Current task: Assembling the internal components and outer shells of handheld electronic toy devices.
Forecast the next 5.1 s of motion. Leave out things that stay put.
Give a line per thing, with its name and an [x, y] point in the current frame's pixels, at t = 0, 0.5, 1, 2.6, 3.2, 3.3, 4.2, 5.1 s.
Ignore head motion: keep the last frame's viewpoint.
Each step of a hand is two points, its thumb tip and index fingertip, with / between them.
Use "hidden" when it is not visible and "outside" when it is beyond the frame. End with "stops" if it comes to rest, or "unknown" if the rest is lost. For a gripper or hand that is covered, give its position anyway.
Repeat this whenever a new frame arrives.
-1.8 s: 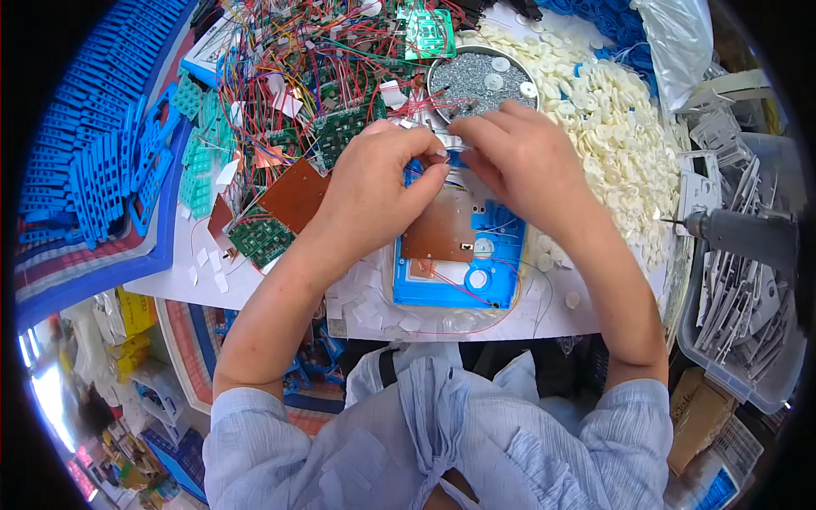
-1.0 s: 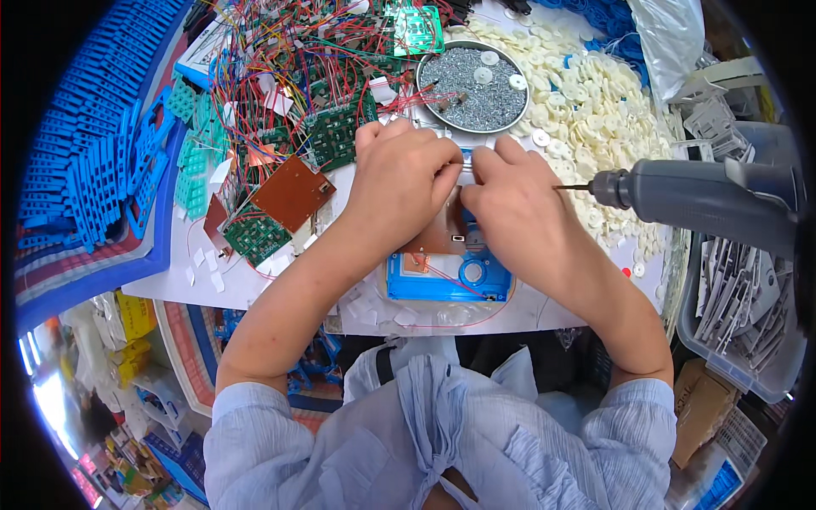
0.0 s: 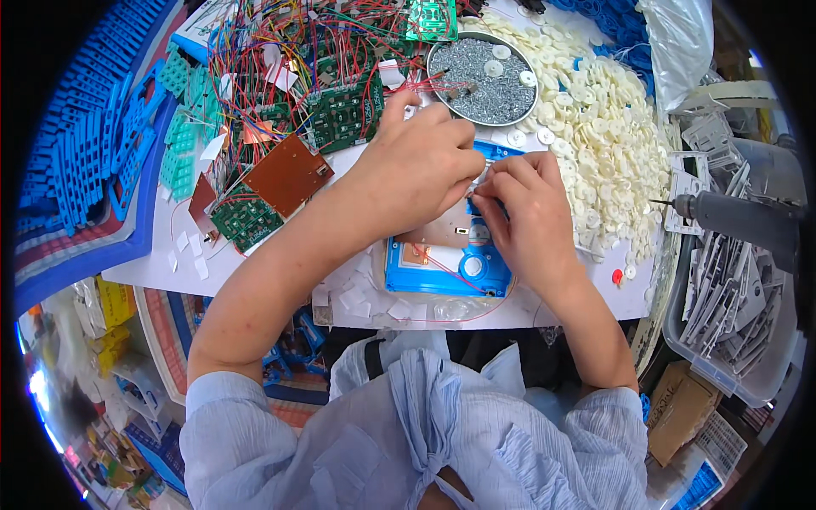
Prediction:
thin wires with small switch: [473, 189] hidden hidden [459, 159] [461, 167] [460, 167] [457, 166] [437, 157]
left hand: [464, 180]/[461, 174] [465, 193]/[464, 189] [458, 198]/[468, 181] [453, 160]/[441, 148] [448, 168]/[442, 166] [446, 168]/[439, 165] [441, 180]/[445, 172] [422, 169]/[422, 159]
right hand: [482, 204]/[487, 190] [476, 237]/[479, 206] [481, 237]/[485, 208] [473, 174]/[473, 138] [478, 185]/[477, 156] [479, 190]/[479, 157] [492, 204]/[466, 145] [554, 2]/outside

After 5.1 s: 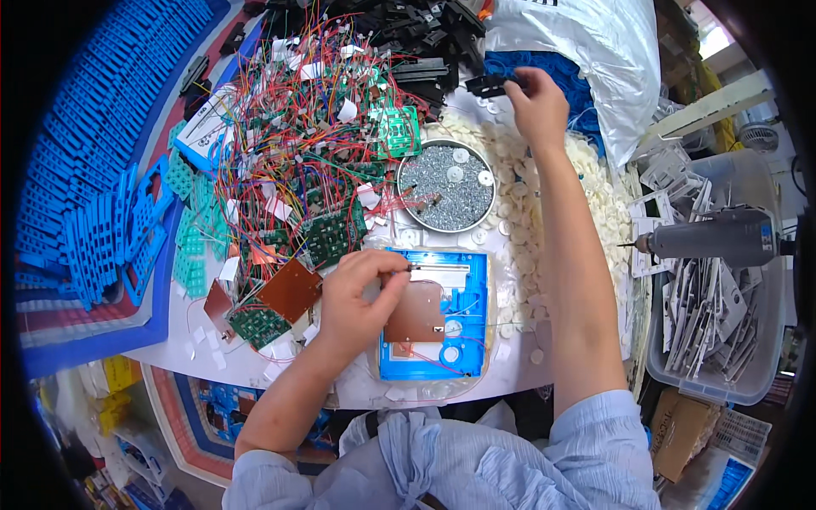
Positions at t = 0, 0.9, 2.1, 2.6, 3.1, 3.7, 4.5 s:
black plastic housing part: [490, 84] [451, 290] [445, 333] [447, 335] stops
thin wires with small switch: [413, 266] [392, 261] [442, 315] hidden hidden hidden hidden
left hand: [402, 278]/[401, 270] [385, 269]/[385, 258] [416, 312]/[425, 303] [412, 317]/[410, 312] [408, 317]/[409, 312] [408, 324]/[408, 318] [408, 322]/[416, 314]
right hand: [507, 87]/[515, 76] [458, 331]/[471, 293] [466, 350]/[459, 310] stops

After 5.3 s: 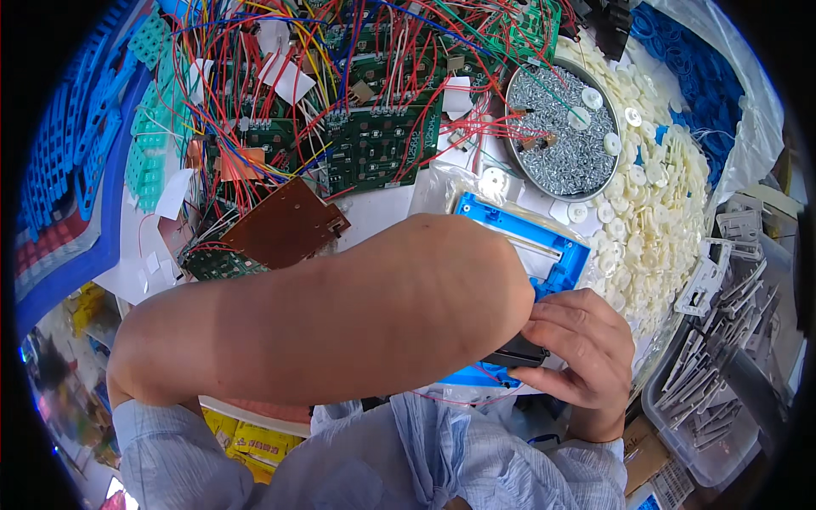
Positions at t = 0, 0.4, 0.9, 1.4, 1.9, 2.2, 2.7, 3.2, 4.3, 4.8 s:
black plastic housing part: [515, 352] [508, 358] [491, 349] [496, 350] [492, 345] [484, 341] [485, 338] [475, 334] stops
left hand: [482, 316]/[493, 295] [478, 330]/[468, 320] [466, 333]/[447, 329] [481, 310]/[457, 305] [468, 318]/[459, 311] [451, 318]/[456, 310] [454, 309]/[450, 303] [436, 305]/[438, 298] [451, 309]/[449, 298] [449, 313]/[447, 300]
right hand: [512, 370]/[527, 322] [512, 367]/[499, 329] [517, 360]/[496, 324] [518, 363]/[496, 319] [515, 363]/[505, 313] [510, 362]/[510, 315] [498, 355]/[508, 316] [498, 357]/[509, 315] [495, 352]/[508, 315] [490, 353]/[498, 311]

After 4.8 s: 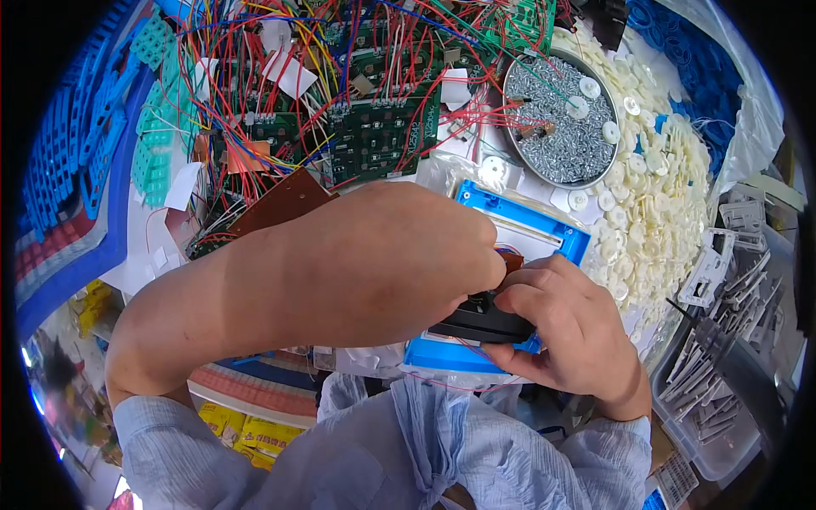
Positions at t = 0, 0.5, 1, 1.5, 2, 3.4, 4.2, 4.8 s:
black plastic housing part: [481, 320] [506, 329] [511, 329] [489, 328] [480, 322] [462, 318] [474, 315] [487, 318]
left hand: [452, 296]/[450, 284] [445, 297]/[447, 291] [454, 300]/[455, 289] [448, 300]/[446, 293] [456, 290]/[432, 282] [442, 296]/[446, 284] [454, 284]/[453, 277] [460, 284]/[453, 275]
right hand: [493, 338]/[500, 295] [496, 339]/[503, 296] [499, 341]/[502, 293] [503, 344]/[485, 305] [503, 344]/[493, 301] [497, 340]/[501, 297] [489, 339]/[503, 297] [489, 335]/[504, 289]

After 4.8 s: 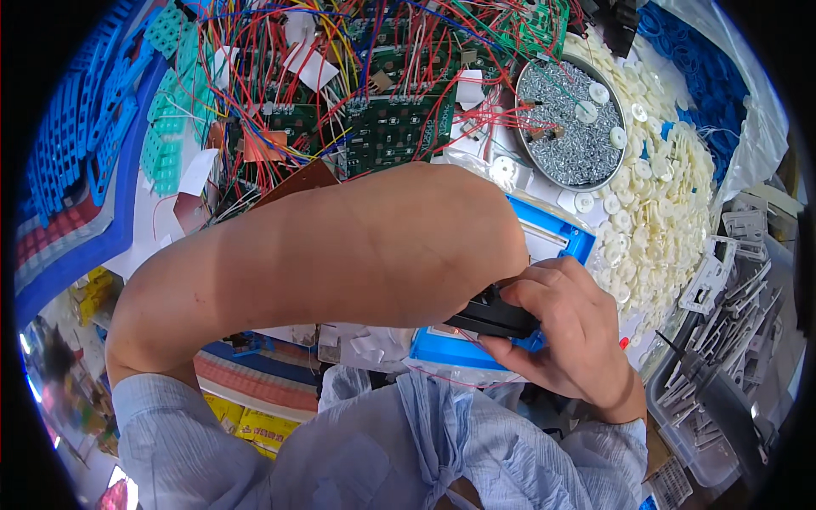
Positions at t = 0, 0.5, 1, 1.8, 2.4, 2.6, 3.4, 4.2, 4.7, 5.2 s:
grey electric screwdriver: [724, 399] [724, 399] [724, 399] [724, 399] [724, 399] [724, 399] [724, 399] [721, 398] [643, 491] [653, 446]
black plastic housing part: [491, 315] [489, 316] [485, 329] [488, 324] [472, 320] [486, 322] [479, 307] stops
left hand: [468, 279]/[462, 270] [470, 282]/[457, 270] [437, 314]/[436, 305] [468, 275]/[452, 269] [461, 268]/[451, 268] [461, 271]/[445, 269] [585, 147]/[580, 146] [601, 235]/[599, 219] [465, 376]/[484, 370] [437, 325]/[456, 288]
right hand: [494, 331]/[511, 285] [492, 332]/[507, 288] [490, 338]/[488, 293] [488, 333]/[492, 285] [489, 333]/[490, 287] [491, 334]/[498, 286] unknown

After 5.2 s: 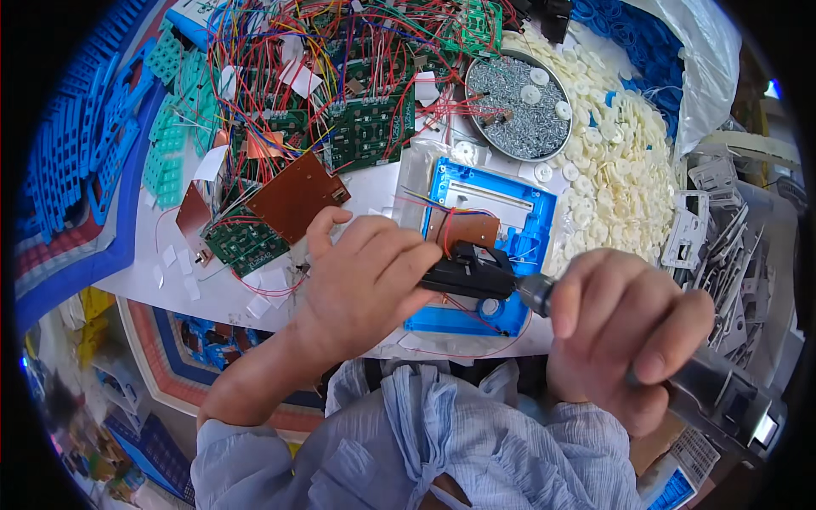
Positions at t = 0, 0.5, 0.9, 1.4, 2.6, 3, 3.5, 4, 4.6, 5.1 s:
grey electric screwdriver: [657, 357] [640, 356] [619, 357] [688, 350] [739, 338] [739, 338] [730, 259] [722, 284] [718, 272] [716, 276]
black plastic housing part: [464, 274] [461, 275] [460, 276] [471, 274] [510, 206] [525, 208] [540, 206] [540, 206] [540, 206] hidden
left hand: [427, 298]/[438, 254] [429, 306]/[439, 257] [430, 303]/[438, 262] [435, 304]/[448, 255] [449, 255]/[478, 205] [468, 237]/[483, 204] [539, 116]/[527, 114] [543, 219]/[545, 215] [526, 225]/[539, 200] [529, 220]/[540, 209]
right hand: [615, 452]/[640, 382] [567, 430]/[588, 358] [523, 435]/[554, 361] [654, 461]/[748, 252] [518, 234]/[522, 197] [583, 235]/[575, 183] [727, 305]/[738, 206] [746, 311]/[754, 251] [731, 279]/[728, 224] [734, 285]/[733, 228]

